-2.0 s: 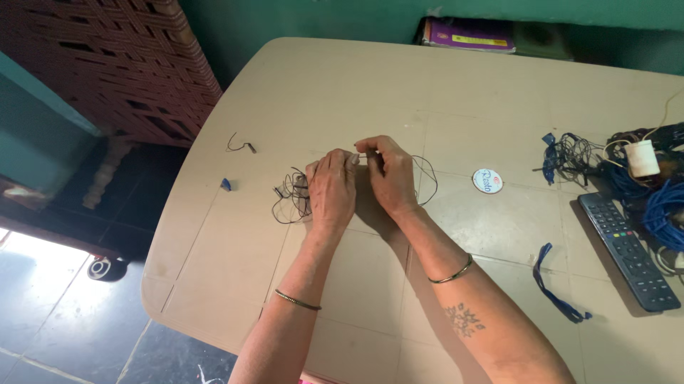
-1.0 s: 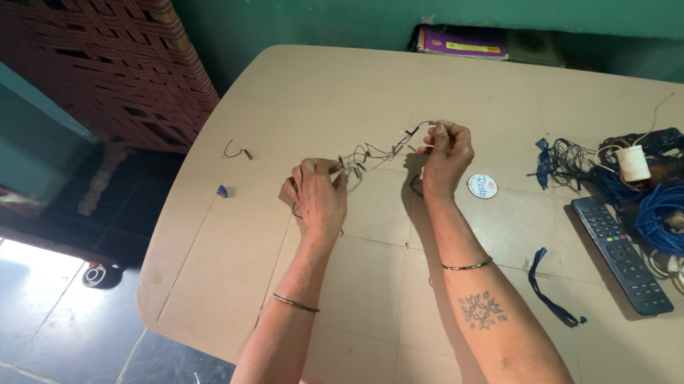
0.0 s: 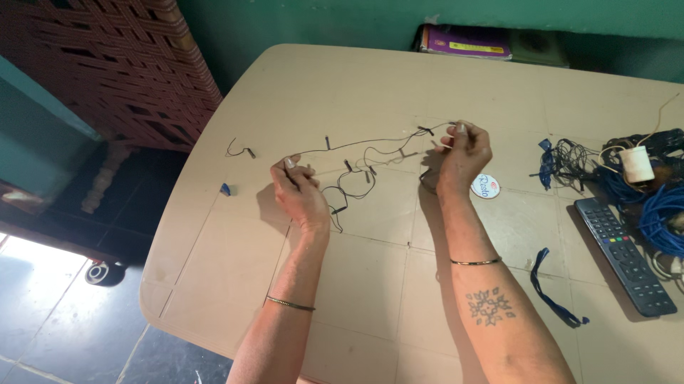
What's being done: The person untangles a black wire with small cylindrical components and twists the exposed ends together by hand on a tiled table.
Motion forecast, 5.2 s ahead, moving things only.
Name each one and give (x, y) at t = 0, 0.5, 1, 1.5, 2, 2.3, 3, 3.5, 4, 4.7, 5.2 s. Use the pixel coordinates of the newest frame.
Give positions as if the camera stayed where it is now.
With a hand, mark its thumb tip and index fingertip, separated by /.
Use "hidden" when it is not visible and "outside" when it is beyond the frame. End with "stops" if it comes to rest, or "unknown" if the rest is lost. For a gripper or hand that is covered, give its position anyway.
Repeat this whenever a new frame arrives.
long black wire with small cylindrical components: (351, 173) (352, 171) (325, 161) (311, 168) (313, 173) (310, 174) (317, 172) (322, 173) (306, 175) stops
shorter black wire with small cylindrical components: (436, 155) (414, 144) (387, 154) (382, 156) (381, 154) (381, 155) (393, 146) (393, 147) (391, 146) (392, 146) (392, 186)
left hand: (288, 162)/(299, 159) (338, 158)/(335, 146) (372, 173)/(364, 154) (362, 182)/(360, 170) (364, 182)/(361, 157) (362, 175)/(361, 166) (347, 163)/(343, 157) (342, 159)/(342, 157) (352, 167)/(353, 157) (350, 171)/(351, 162) (366, 175)/(364, 168)
right hand: (461, 126)/(458, 125) (429, 132)/(422, 133) (401, 150)/(394, 155) (397, 156)/(390, 160) (397, 154)/(391, 160) (398, 154)/(392, 159) (368, 168)/(366, 164) (369, 162)/(368, 166) (365, 163)/(364, 167) (366, 163)/(362, 168) (374, 154)/(370, 159)

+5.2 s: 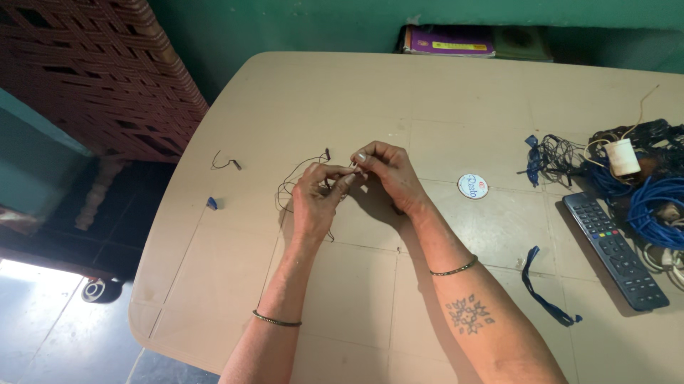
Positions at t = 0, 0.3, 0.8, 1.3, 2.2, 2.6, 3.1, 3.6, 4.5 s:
long black wire with small cylindrical components: (294, 181) (299, 183) (331, 188) (336, 185) (295, 191) (328, 197) (271, 176) (285, 210) (301, 205)
shorter black wire with small cylindrical components: (379, 187) (378, 185) (393, 172) (385, 175) (385, 177) (389, 164) (403, 148) (395, 154) (407, 162)
left hand: (352, 178)/(350, 171) (342, 177)/(334, 168) (331, 165)/(327, 168) (325, 164)/(326, 158) (350, 180)/(344, 175) (325, 167)/(318, 168) (235, 101)/(226, 104) (264, 150)/(267, 152) (253, 196)/(256, 196)
right hand: (360, 157)/(356, 161) (362, 152)/(360, 159) (397, 132)/(392, 136) (376, 143)/(373, 149) (375, 144)/(372, 148) (389, 136)/(391, 138) (394, 137)/(407, 119) (377, 142)/(383, 129) (353, 146)/(348, 152)

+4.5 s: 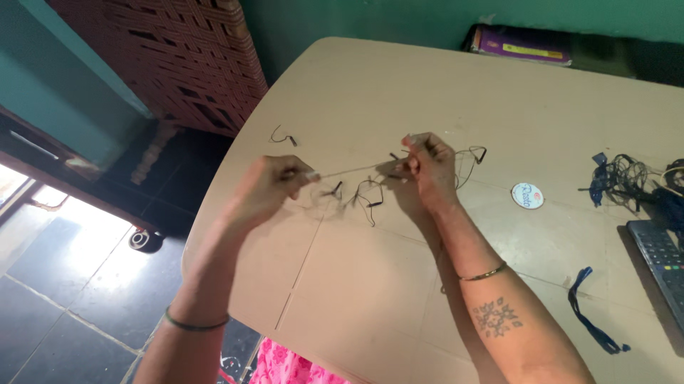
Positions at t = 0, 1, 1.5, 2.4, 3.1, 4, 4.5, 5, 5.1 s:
long black wire with small cylindrical components: (353, 190) (364, 188) (330, 179) (341, 181) (333, 185) (337, 183) stops
left hand: (311, 174)/(313, 174) (226, 155)/(229, 152) (285, 183)/(290, 168) (310, 204)/(305, 179) (317, 212)/(306, 193) (299, 216)/(292, 199) (295, 216)/(287, 201) (279, 224)/(271, 208) (274, 224)/(266, 208)
right hand: (412, 139)/(406, 145) (440, 124)/(440, 135) (358, 173)/(358, 165) (324, 232)/(327, 206) (327, 224)/(319, 212) (338, 234)/(335, 230) (359, 230)/(357, 226) (383, 216)/(386, 213) (393, 209)/(396, 207)

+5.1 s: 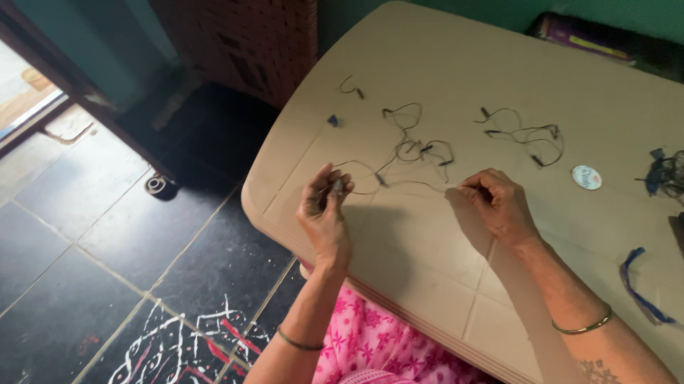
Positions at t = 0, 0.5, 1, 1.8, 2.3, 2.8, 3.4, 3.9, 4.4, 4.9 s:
long black wire with small cylindrical components: (411, 151) (418, 153) (438, 159) (426, 112) (429, 125) (393, 135) (441, 121) (446, 121) (442, 149) (435, 137)
left hand: (335, 186)/(329, 167) (445, 218)/(455, 206) (429, 174)/(441, 143) (378, 81)/(377, 75) (357, 57)/(363, 58) (454, 137)/(467, 102) (369, 71)/(373, 56) (355, 64)/(346, 58) (402, 105)/(395, 94) (401, 91)/(394, 75)
right hand: (462, 190)/(464, 187) (422, 187)/(422, 171) (471, 172)/(462, 164) (538, 153)/(538, 146) (539, 149)/(529, 142) (446, 175)/(443, 178) (538, 147)/(517, 159) (552, 146)/(531, 159) (536, 139)/(522, 146) (500, 149)/(493, 143)

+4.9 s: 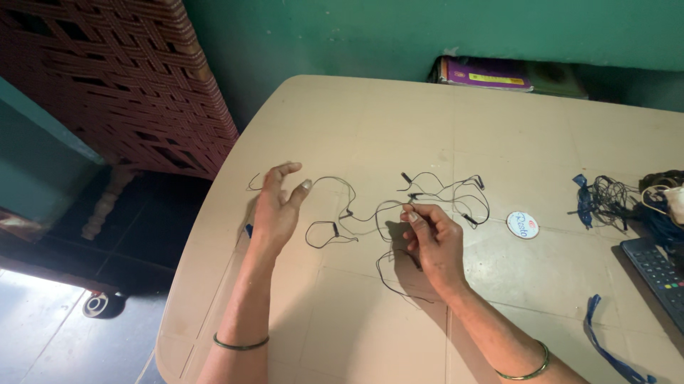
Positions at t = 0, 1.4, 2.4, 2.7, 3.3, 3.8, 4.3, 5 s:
long black wire with small cylindrical components: (351, 215) (331, 202) (334, 193) (309, 212) (328, 190) (321, 186) (336, 216) (338, 192)
left hand: (307, 182)/(297, 167) (372, 240)/(374, 221) (309, 190)/(315, 172) (368, 228)/(385, 202) (310, 184)/(316, 175) (297, 175)/(301, 170) (334, 198)/(336, 175) (329, 195)/(329, 191)
right hand: (411, 215)/(404, 209) (400, 223)/(396, 198) (411, 215)/(408, 202) (397, 225)/(394, 212) (389, 225)/(386, 223) (401, 217)/(387, 213) (392, 218)/(384, 231) (401, 212)/(394, 232)

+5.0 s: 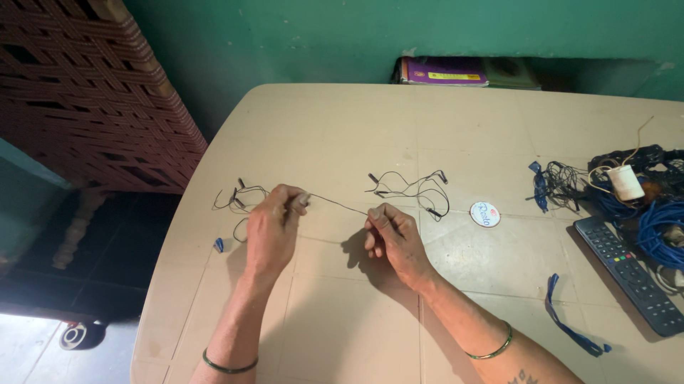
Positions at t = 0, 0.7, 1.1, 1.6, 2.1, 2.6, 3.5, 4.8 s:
long black wire with small cylindrical components: (310, 195) (314, 216) (269, 211) (270, 212) (269, 213) (269, 214) (271, 212) (301, 202)
left hand: (301, 199)/(300, 195) (309, 205)/(305, 188) (341, 223)/(346, 220) (336, 214)/(338, 216) (334, 211)/(333, 212) (348, 226)/(348, 226) (333, 222)/(333, 219) (292, 201)/(291, 200)
right hand: (373, 210)/(368, 230) (381, 204)/(375, 223) (386, 205)/(378, 221) (426, 191)/(407, 201) (369, 220)/(367, 239) (385, 206)/(378, 233) (398, 203)/(382, 215) (367, 222)/(368, 239)

